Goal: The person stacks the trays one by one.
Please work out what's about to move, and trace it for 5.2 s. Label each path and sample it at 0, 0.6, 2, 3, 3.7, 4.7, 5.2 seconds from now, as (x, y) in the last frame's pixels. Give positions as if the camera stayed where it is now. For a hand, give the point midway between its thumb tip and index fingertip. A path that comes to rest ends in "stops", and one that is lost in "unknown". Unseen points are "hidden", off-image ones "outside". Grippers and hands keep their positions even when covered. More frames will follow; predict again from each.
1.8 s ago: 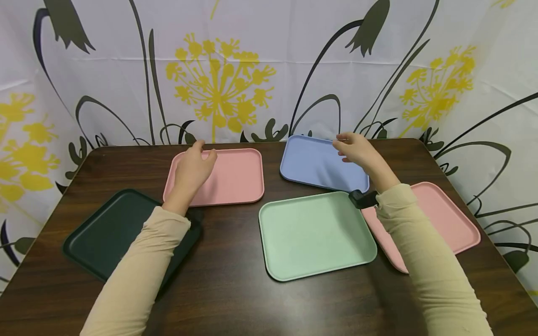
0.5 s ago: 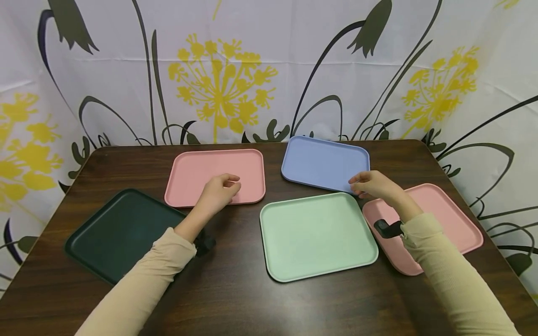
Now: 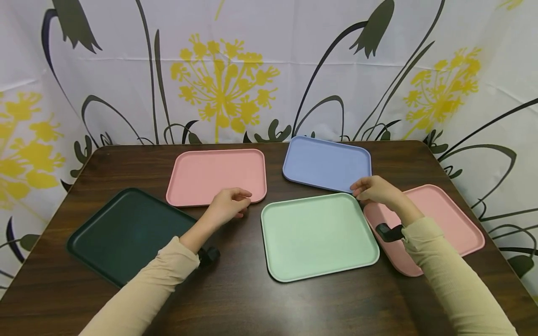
light green tray: (319, 235) (319, 235) (308, 233) (287, 236) (280, 237) (279, 235) (277, 231)
left hand: (241, 198) (251, 211) (246, 208) (228, 209) (221, 210) stops
right hand: (342, 193) (341, 196) (334, 202) (318, 206) (311, 205) (308, 203) (307, 201)

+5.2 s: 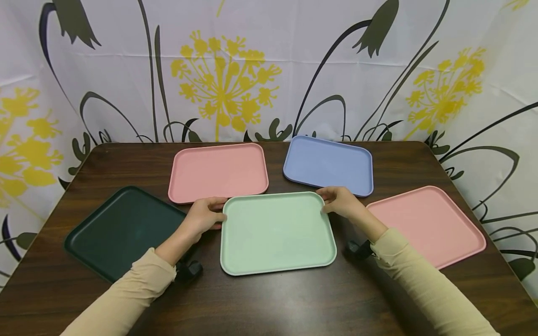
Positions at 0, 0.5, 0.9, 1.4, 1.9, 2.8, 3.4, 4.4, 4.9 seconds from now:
right hand: (308, 202) (308, 202) (308, 201) (313, 194) (331, 175) (356, 173) (367, 177) (359, 177) (358, 178)

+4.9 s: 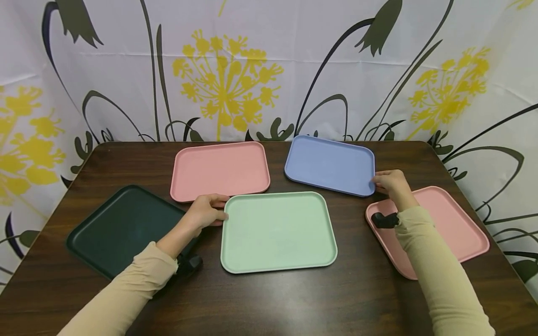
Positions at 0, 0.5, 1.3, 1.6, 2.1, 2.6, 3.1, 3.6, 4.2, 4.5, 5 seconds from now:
blue tray: (330, 164) (331, 164) (332, 162) (333, 162) (332, 161) (332, 162) (324, 161) (316, 162) (306, 165) (301, 168) (293, 173)
left hand: (221, 207) (221, 207) (226, 179) (239, 169) (253, 165) (258, 163) (263, 163) (260, 163) (250, 159) (244, 161) (233, 167)
right hand: (360, 178) (362, 175) (362, 170) (363, 169) (364, 169) (364, 170) (356, 168) (348, 170) (340, 171) (336, 173) (331, 172)

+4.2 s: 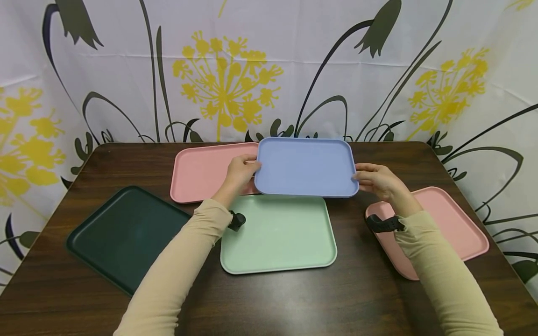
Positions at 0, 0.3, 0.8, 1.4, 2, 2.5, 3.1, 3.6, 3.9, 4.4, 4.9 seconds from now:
blue tray: (306, 166) (300, 169) (293, 174) (287, 179) (288, 186) (285, 190) (282, 199) (281, 201) (280, 208) (279, 219) (279, 224)
left hand: (249, 160) (244, 162) (233, 168) (225, 168) (228, 172) (225, 174) (223, 176) (223, 178) (224, 181) (221, 192) (223, 195)
right hand: (340, 172) (336, 174) (330, 173) (326, 172) (325, 178) (325, 182) (321, 179) (319, 179) (318, 182) (313, 187) (311, 189)

